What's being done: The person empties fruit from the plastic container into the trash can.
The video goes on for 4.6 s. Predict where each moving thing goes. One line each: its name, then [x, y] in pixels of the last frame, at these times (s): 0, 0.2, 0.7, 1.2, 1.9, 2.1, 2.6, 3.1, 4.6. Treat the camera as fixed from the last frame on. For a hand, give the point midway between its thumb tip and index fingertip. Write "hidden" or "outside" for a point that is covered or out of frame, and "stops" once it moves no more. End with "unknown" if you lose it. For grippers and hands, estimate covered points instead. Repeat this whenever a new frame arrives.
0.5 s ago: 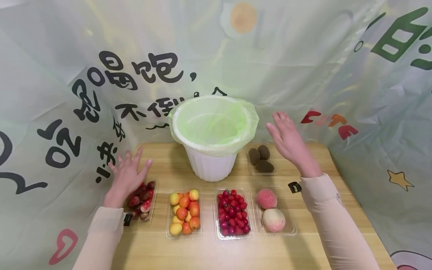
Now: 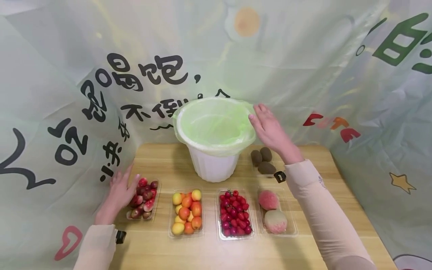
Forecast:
clear plastic container of red plums: [143, 200] [143, 200] [143, 200] [143, 200] [143, 200] [144, 198] [146, 183] [152, 160] [180, 104]
bunch of red plums: [143, 200] [143, 200] [143, 200] [143, 200] [143, 199] [144, 197] [146, 182] [152, 158] [181, 103]
left hand: [137, 170] [133, 174] [128, 188] [129, 194] [130, 200] [129, 200] [133, 187] [139, 162] [166, 106]

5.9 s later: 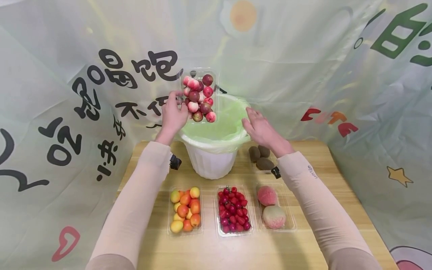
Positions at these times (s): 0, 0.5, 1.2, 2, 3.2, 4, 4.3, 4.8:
clear plastic container of red plums: [199, 96] [200, 94] [198, 94] [199, 94] [199, 94] [192, 96] [188, 94] [173, 91]
bunch of red plums: [199, 98] [199, 95] [197, 95] [203, 112] [206, 110] hidden hidden hidden
left hand: [186, 98] [186, 96] [186, 95] [186, 95] [186, 93] [181, 95] [179, 94] [164, 91]

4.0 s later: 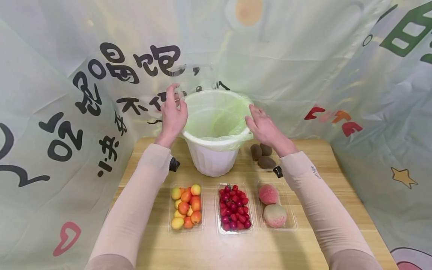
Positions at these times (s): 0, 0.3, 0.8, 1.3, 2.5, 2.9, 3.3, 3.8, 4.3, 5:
clear plastic container of red plums: [195, 92] [191, 91] [176, 87] [150, 94] [139, 134] [140, 155] [143, 173] [141, 188] [141, 204] [140, 207]
left hand: [184, 91] [182, 90] [166, 87] [142, 92] [129, 134] [131, 152] [132, 173] [130, 190] [129, 204] [129, 207]

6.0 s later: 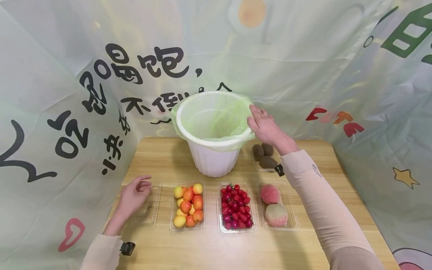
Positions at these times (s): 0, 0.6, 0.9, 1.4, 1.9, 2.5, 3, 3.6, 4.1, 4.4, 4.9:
clear plastic container of yellow-orange fruit: [188, 206] [188, 206] [188, 206] [188, 206] [188, 206] [187, 205] [184, 196] [173, 182] [161, 166] [157, 160] [157, 146]
bunch of yellow-orange fruit: [188, 205] [188, 205] [188, 205] [188, 205] [188, 206] [187, 204] [184, 195] [173, 181] [160, 165] [156, 159] [156, 145]
left hand: [152, 182] [170, 191] [172, 195] [177, 197] [177, 197] [176, 197] [170, 186] [159, 173] [143, 158] [140, 151] [141, 136]

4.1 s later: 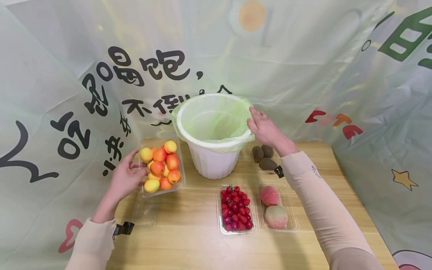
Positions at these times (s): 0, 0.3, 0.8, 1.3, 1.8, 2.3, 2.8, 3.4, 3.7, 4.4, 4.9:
clear plastic container of yellow-orange fruit: [161, 167] [158, 161] [158, 147] [160, 137] [161, 124] [175, 112] [192, 104] [205, 101] [204, 99] [205, 95] [203, 94]
bunch of yellow-orange fruit: [161, 167] [157, 160] [157, 146] [160, 135] [161, 122] [175, 110] [191, 103] [205, 102] [204, 101] [205, 97] [203, 101]
left hand: [144, 159] [141, 152] [142, 138] [144, 128] [145, 114] [161, 102] [177, 95] [190, 97] [190, 97] [189, 93] [189, 93]

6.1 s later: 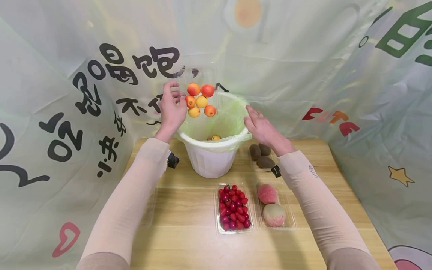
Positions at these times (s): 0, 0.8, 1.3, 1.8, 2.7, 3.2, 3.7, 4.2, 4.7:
clear plastic container of yellow-orange fruit: [198, 91] [198, 93] [198, 94] [195, 94] [192, 92] [192, 92] [192, 93] [188, 92] [171, 84]
bunch of yellow-orange fruit: [200, 100] [200, 102] [200, 103] [198, 116] [197, 109] [192, 115] [212, 139] stops
left hand: [184, 90] [184, 91] [182, 92] [180, 92] [180, 91] [181, 92] [180, 92] [177, 92] [161, 89]

